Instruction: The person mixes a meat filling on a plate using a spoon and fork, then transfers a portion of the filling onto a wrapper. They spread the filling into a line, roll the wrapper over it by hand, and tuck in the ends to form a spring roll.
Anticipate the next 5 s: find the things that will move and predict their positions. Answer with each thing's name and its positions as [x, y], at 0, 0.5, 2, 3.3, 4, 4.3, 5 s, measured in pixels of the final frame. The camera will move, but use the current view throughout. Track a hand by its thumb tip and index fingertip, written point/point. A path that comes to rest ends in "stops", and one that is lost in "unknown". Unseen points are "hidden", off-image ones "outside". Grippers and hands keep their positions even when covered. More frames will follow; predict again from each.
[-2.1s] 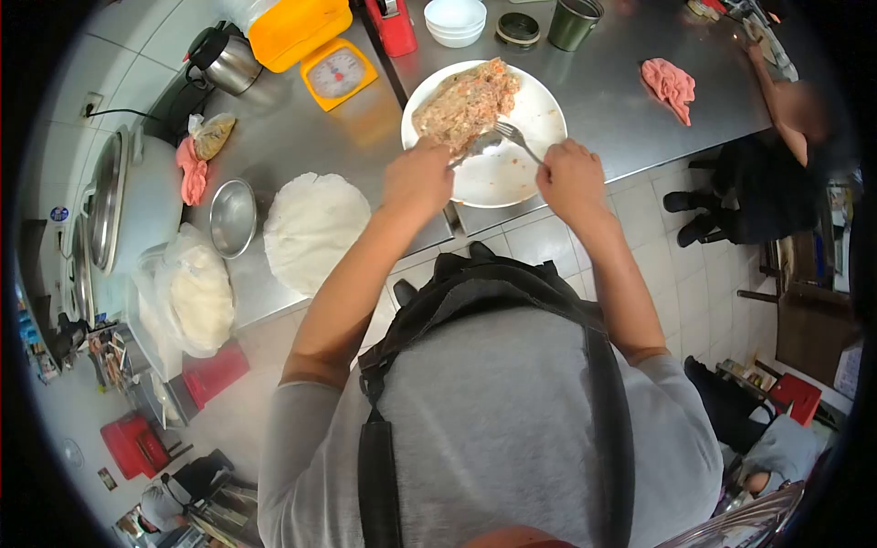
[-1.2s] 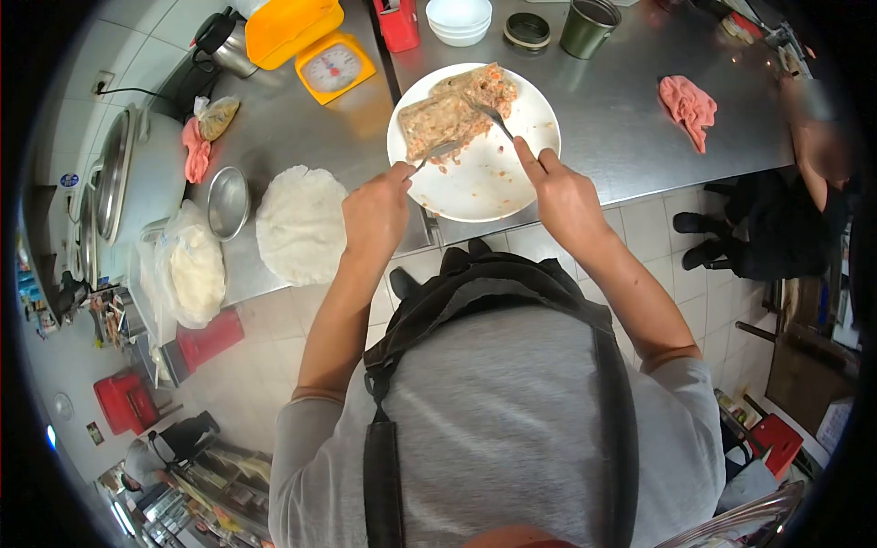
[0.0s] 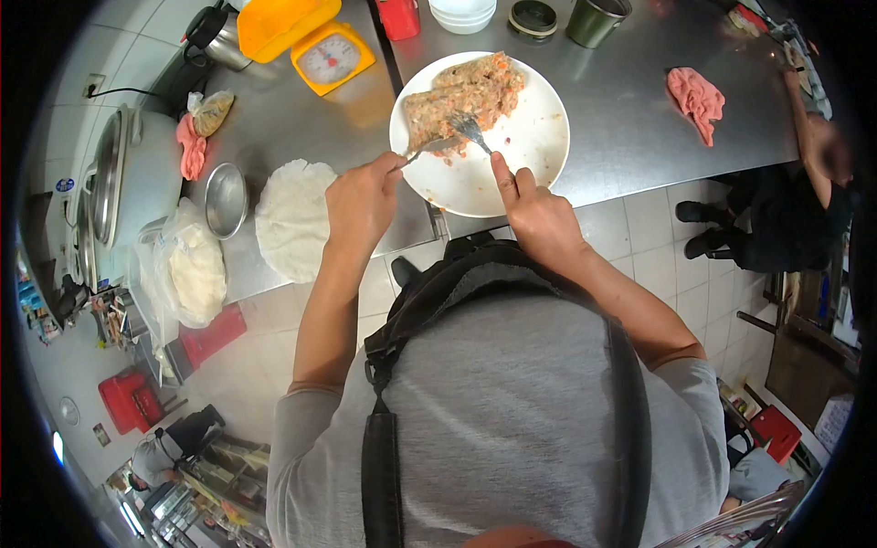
metal spoon: [428, 147] [425, 145] [442, 167] [479, 144] [469, 145] [490, 125] [460, 131]
metal fork: [476, 136] [477, 145] [524, 184] [523, 150] [501, 162] [502, 169] [507, 155]
mound of meat filling: [463, 101] [462, 103] [469, 130] [482, 124] stops
left hand: [398, 168]/[400, 158] [393, 172]/[397, 163] [395, 216]/[414, 183] [418, 169]/[453, 151] [415, 156]/[448, 146] [430, 129]/[456, 122] [389, 140]/[423, 129]
right hand: [521, 200]/[501, 152] [516, 205]/[498, 160] [595, 231]/[558, 192] [571, 172]/[548, 154] [559, 216]/[534, 170] [556, 224]/[532, 180] [564, 216]/[543, 167]

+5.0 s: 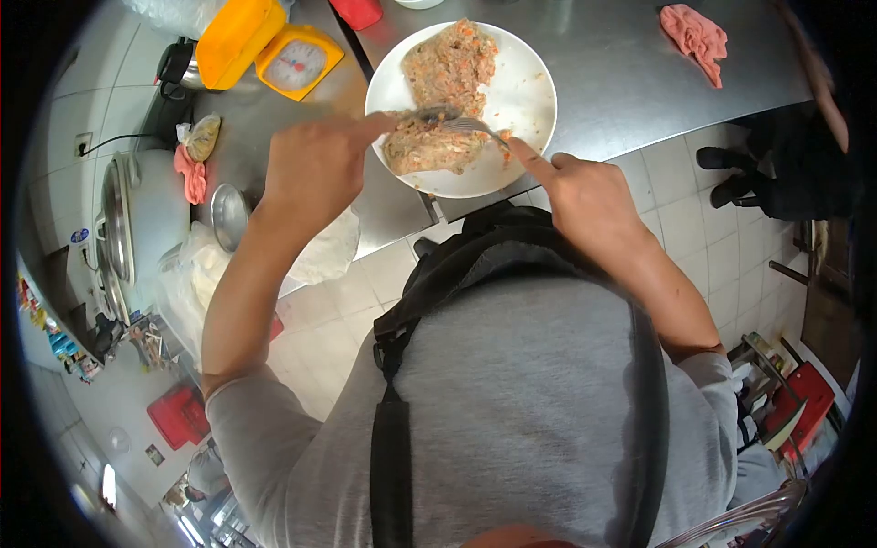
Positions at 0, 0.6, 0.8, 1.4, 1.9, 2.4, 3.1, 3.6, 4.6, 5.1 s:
metal spoon: [425, 114] [429, 99] [398, 133] [387, 122] [393, 127] [428, 111] [379, 125] [450, 112] [443, 116] [425, 108]
metal fork: [482, 129] [476, 141] [453, 143] [445, 141] [446, 152] [453, 157] [508, 141] [505, 138] [505, 104] [490, 90]
mound of meat filling: [444, 99] [442, 99] [443, 98] [439, 102] [449, 99] [451, 99] [447, 98] [464, 96] [464, 100] [457, 105]
left hand: [352, 139]/[386, 120] [369, 117]/[391, 102] [342, 153]/[360, 138] [331, 140]/[354, 123] [340, 155]/[355, 142] [376, 133]/[398, 116] [347, 153]/[361, 138] [416, 138]/[432, 125] [419, 130]/[429, 120] [403, 120]/[412, 112]
right hand: [556, 186]/[524, 135] [545, 194]/[512, 147] [525, 190]/[488, 144] [519, 194]/[483, 144] [515, 204]/[476, 157] [517, 204]/[479, 159] [565, 198]/[531, 152] [569, 193]/[533, 148] [564, 164]/[535, 120] [543, 140]/[511, 103]

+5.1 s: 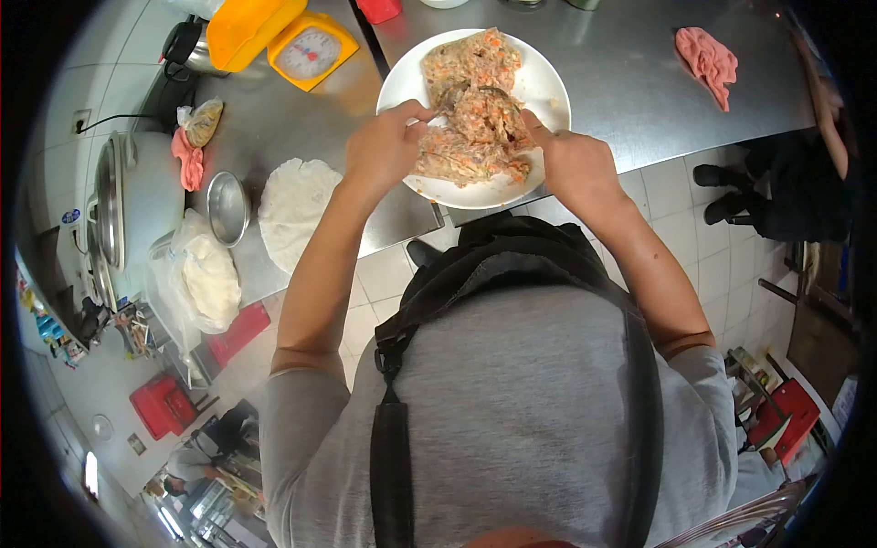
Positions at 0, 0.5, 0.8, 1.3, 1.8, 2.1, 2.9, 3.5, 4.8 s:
metal spoon: [441, 110] [449, 86] [461, 100] [427, 94] [493, 130] [502, 127] [424, 156] [464, 107] [470, 151]
metal fork: [508, 97] [528, 97] [499, 87] [542, 107] [544, 115] [559, 97] [515, 159] [545, 135] [548, 168]
mound of meat filling: [474, 110] [480, 110] [480, 112] [485, 114] [505, 120] [509, 119] [502, 117] [505, 113] [498, 121]
left hand: [419, 121]/[427, 113] [427, 111]/[435, 99] [434, 118]/[440, 109] [405, 113]/[409, 102] [454, 183]/[473, 151] [457, 161]/[483, 137] [401, 180]/[404, 170] [429, 141]/[438, 132] [431, 169]/[437, 164]
right hand: [557, 152]/[528, 112] [582, 153]/[554, 115] [563, 152]/[532, 106] [596, 159]/[572, 120] [588, 154]/[562, 118] [618, 160]/[593, 118] [566, 198]/[534, 161] [604, 196]/[580, 153] [585, 189]/[572, 171]

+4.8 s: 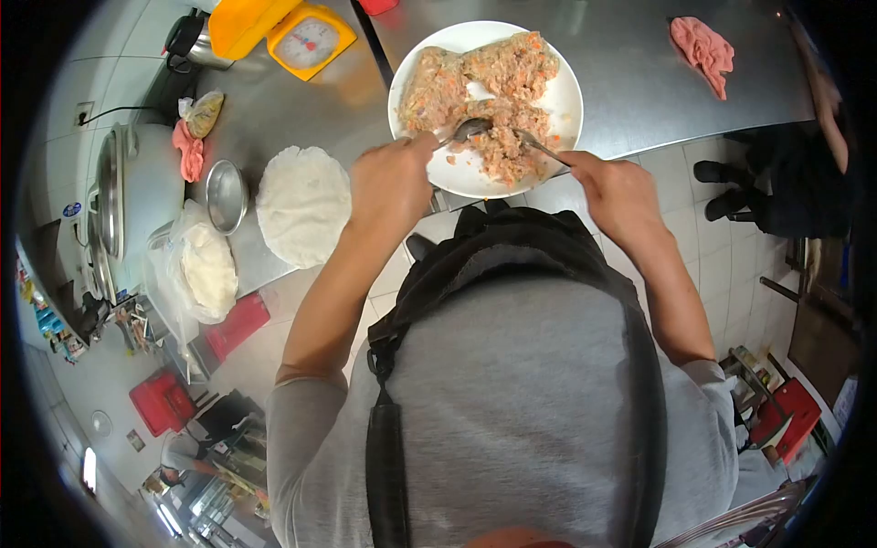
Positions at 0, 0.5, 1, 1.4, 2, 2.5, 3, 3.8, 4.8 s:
metal spoon: [463, 132] [466, 141] [473, 122] [497, 121] [484, 92] [487, 119] [480, 136] [464, 135] [482, 120]
metal fork: [541, 148] [559, 143] [548, 124] [571, 134] [556, 164] [549, 140] [545, 129] [530, 131] [541, 112]
left hand: [424, 149]/[430, 144] [425, 158]/[435, 148] [437, 138]/[452, 129] [457, 142]/[472, 132] [445, 109]/[448, 98] [441, 147]/[454, 133] [432, 154]/[434, 148] [421, 168]/[436, 154] [447, 136]/[451, 132]
right hand: [580, 169]/[565, 151] [607, 158]/[603, 154] [586, 138]/[582, 135] [620, 153]/[615, 146] [609, 176]/[600, 172] [586, 149]/[579, 141] [601, 144]/[586, 134] [578, 148]/[564, 140] [590, 125]/[578, 116]

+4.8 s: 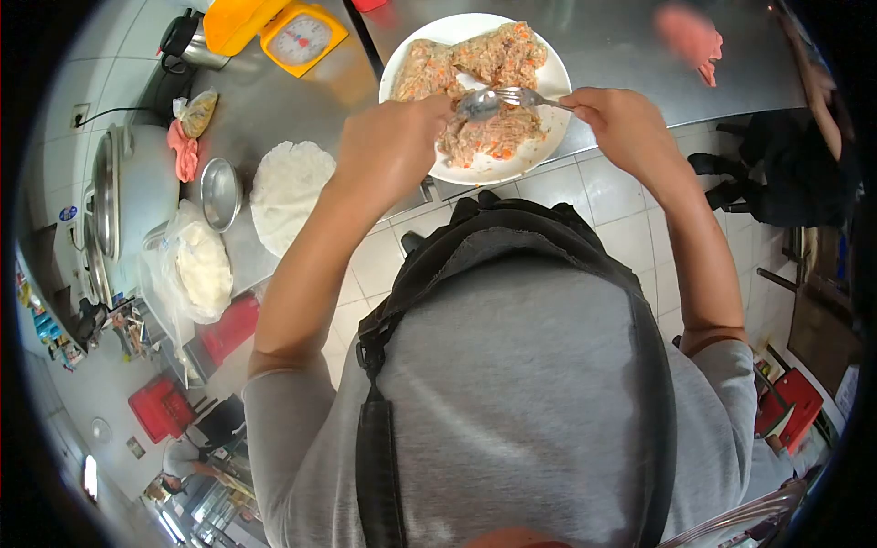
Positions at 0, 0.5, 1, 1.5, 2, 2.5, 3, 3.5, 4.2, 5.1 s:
metal spoon: [471, 105] [477, 123] [488, 106] [439, 86] [447, 136] [443, 128] [420, 111] [454, 131] [439, 134] [451, 130]
metal fork: [530, 99] [546, 107] [542, 107] [506, 149] [528, 127] [509, 138] [494, 156] [514, 145] [532, 136] [502, 142]
left hand: [437, 121]/[441, 118] [445, 131]/[450, 126] [455, 130]/[466, 124] [401, 128]/[416, 103] [422, 168]/[439, 146] [404, 172]/[425, 150] [389, 155]/[408, 125] [422, 175]/[437, 147] [402, 180]/[415, 167] [411, 161]/[425, 150]
right hand: [579, 109]/[567, 102] [594, 116]/[580, 109] [590, 124]/[568, 110] [558, 152]/[551, 142] [576, 131]/[561, 124] [561, 143]/[554, 137] [547, 149]/[542, 145] [547, 145]/[543, 135] [584, 145]/[579, 136] [547, 147]/[545, 142]

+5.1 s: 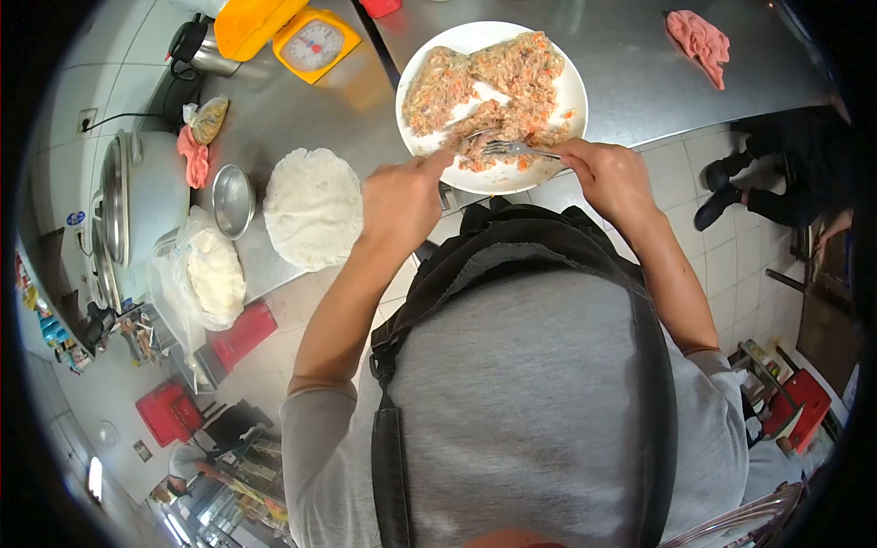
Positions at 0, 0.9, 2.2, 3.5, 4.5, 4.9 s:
metal spoon: [470, 138] [470, 146] [442, 162] [341, 86] outside [294, 17]
metal fork: [521, 149] [547, 149] [533, 137] [634, 94] [660, 207] [643, 175]
small portion of meat filling: hidden hidden [446, 158] [378, 55] [265, 1] [265, 1]
left hand: [431, 169]/[445, 158] [429, 178]/[451, 158] [400, 180]/[415, 171] [314, 99]/[327, 88] [218, 24]/[218, 9] [273, 81]/[269, 55]
right hand: [566, 154]/[563, 149] [580, 150]/[576, 143] [587, 145]/[569, 133] [679, 132]/[665, 118] [650, 245]/[648, 234] [638, 220]/[638, 205]

